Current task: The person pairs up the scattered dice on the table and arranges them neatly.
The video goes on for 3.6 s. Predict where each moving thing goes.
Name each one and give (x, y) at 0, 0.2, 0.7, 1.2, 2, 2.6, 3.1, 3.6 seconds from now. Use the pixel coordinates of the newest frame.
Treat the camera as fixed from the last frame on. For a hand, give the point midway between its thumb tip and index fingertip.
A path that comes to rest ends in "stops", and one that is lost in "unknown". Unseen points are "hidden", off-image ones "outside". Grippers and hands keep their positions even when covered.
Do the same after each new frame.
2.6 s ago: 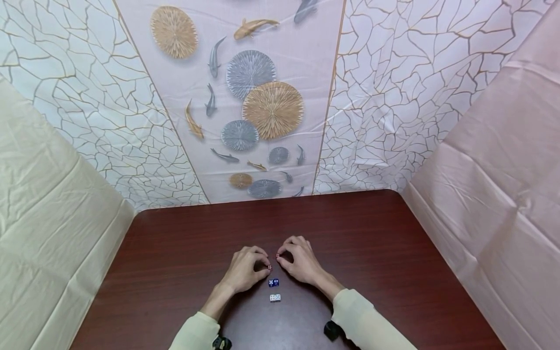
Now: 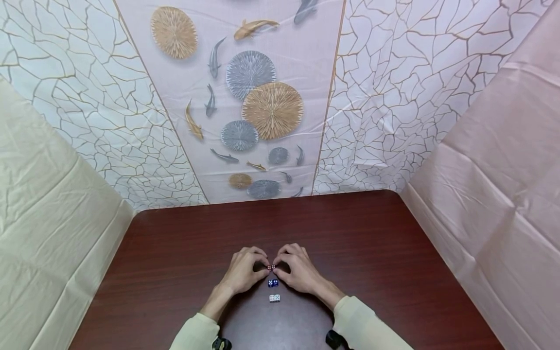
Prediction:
right hand: (279, 267) (279, 267) (279, 267) (279, 267) (283, 254) (300, 246) (317, 241) unknown

